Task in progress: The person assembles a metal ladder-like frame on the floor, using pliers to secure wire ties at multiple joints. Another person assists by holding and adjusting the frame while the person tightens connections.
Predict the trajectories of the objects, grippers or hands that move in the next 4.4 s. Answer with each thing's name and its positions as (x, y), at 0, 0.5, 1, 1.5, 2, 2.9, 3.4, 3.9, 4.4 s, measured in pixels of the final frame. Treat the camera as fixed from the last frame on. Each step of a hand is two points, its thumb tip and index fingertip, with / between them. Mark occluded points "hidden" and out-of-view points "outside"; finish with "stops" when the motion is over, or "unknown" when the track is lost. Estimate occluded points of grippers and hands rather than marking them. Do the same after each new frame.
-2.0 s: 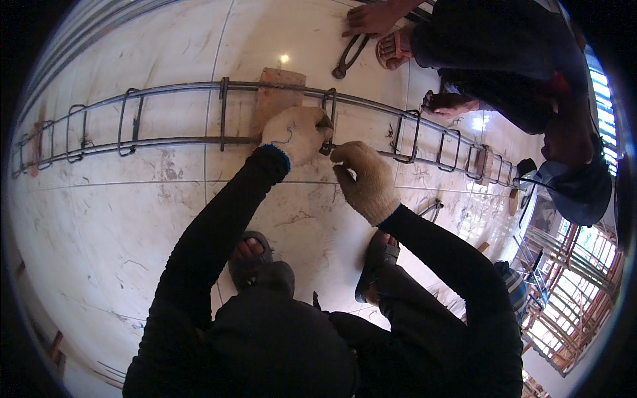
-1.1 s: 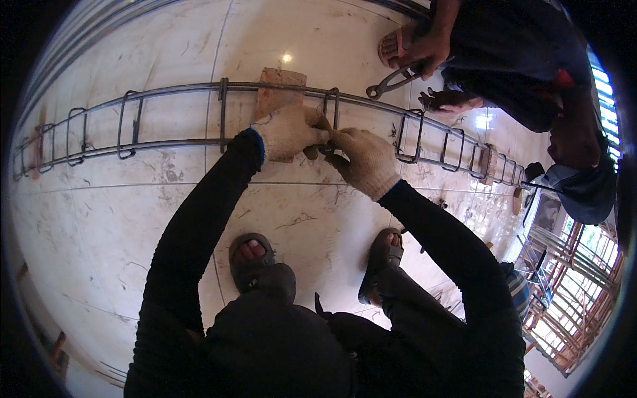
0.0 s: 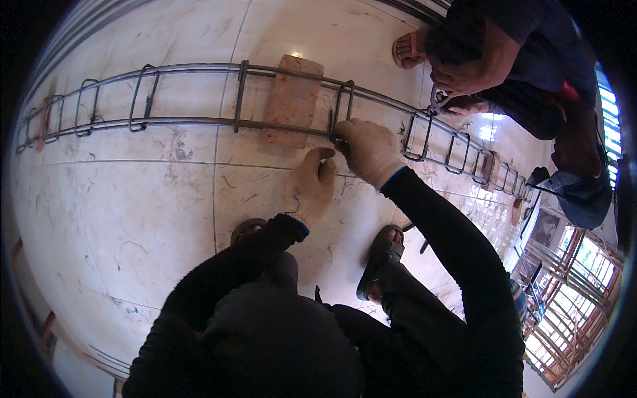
thin tie wire: (337, 141) (337, 141) (339, 139) (341, 143) (342, 141) (343, 143) (345, 144) (339, 155) hidden
left hand: (331, 160)/(329, 144) (338, 154)/(336, 143) (337, 151)/(332, 141) (337, 152)/(333, 147) (336, 147)/(336, 160) (337, 144)/(343, 151) (342, 146)/(344, 155) (331, 150)/(343, 152) (323, 143)/(335, 149)
right hand: (348, 143)/(346, 138) (341, 140)/(337, 132) (345, 144)/(338, 126) (347, 150)/(338, 123) (357, 145)/(347, 123) (345, 147)/(344, 134) (359, 154)/(350, 143) (344, 168)/(343, 170) (325, 150)/(322, 144)

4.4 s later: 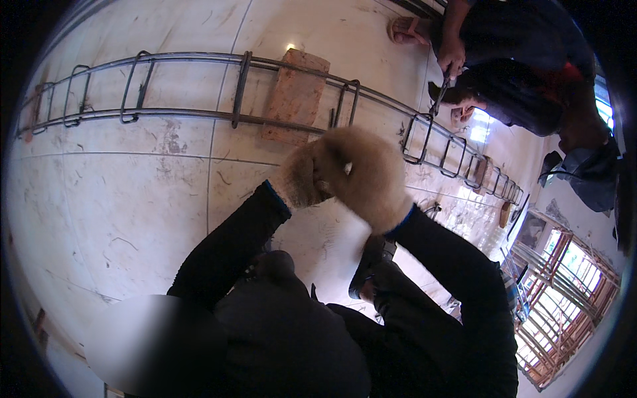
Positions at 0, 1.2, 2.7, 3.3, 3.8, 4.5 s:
long black pincer pliers: (430, 211) (430, 211) (430, 211) (430, 211) (423, 212) (411, 229)
left hand: (325, 142)/(337, 149) (351, 143)/(357, 146) (348, 149)/(353, 158) (307, 164)/(313, 180) (305, 192)/(305, 204) (371, 237)/(365, 219)
right hand: (330, 151)/(327, 144) (358, 141)/(352, 138) (360, 148)/(361, 145) (342, 136)/(335, 152) (417, 208)/(414, 217) (426, 255)/(423, 264)

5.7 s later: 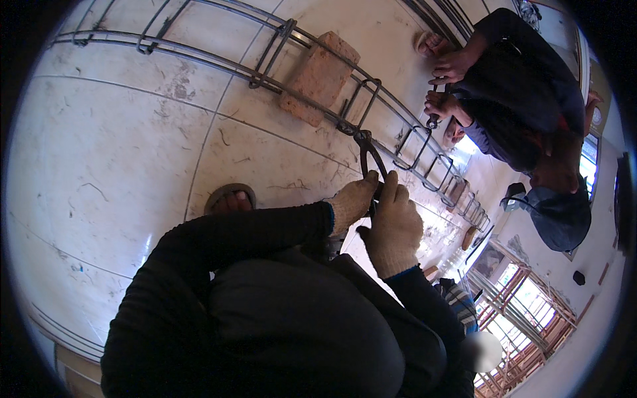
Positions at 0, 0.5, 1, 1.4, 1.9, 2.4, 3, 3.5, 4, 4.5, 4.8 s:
long black pincer pliers: (373, 167) (380, 162) (378, 170) (383, 174) (379, 176) (382, 175) (376, 177) (368, 180) (369, 175) (362, 190) (375, 204)
left hand: (377, 173)/(382, 195) (385, 162)/(390, 175) (392, 158)/(398, 173) (394, 159)/(397, 173) (393, 154)/(391, 170) (388, 156)/(390, 170) (390, 168)/(386, 182) (385, 170)/(387, 184) (389, 171)/(376, 184) (377, 193)/(373, 207) (360, 211)/(363, 212)
right hand: (372, 215)/(393, 180) (398, 197)/(406, 173) (380, 205)/(371, 209) (380, 222)/(388, 196) (393, 209)/(375, 213) (386, 211)/(386, 203) (368, 218)/(370, 221) (369, 210)/(358, 210) (371, 196)/(362, 206) (364, 219)/(356, 217) (372, 248)/(366, 235)

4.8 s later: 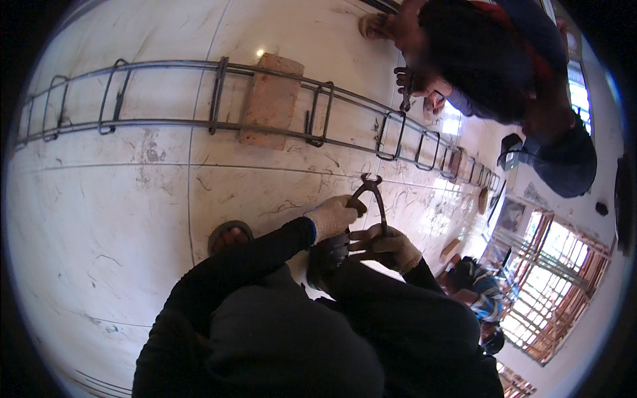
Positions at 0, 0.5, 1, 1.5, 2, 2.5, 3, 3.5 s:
long black pincer pliers: (368, 202) (338, 211) (335, 199) (366, 196) (368, 202) stops
left hand: (356, 213)/(361, 212) (326, 219)/(326, 221) (296, 222)/(299, 203) (268, 148)/(296, 80) (255, 136)/(279, 83) (276, 142)/(282, 111) (288, 142)/(290, 120) (284, 140)/(285, 125)
right hand: (376, 246)/(367, 236) (341, 231)/(339, 234) (335, 208)/(326, 208) (362, 201)/(372, 193) (276, 222)/(272, 214) (298, 226)/(290, 219) stops

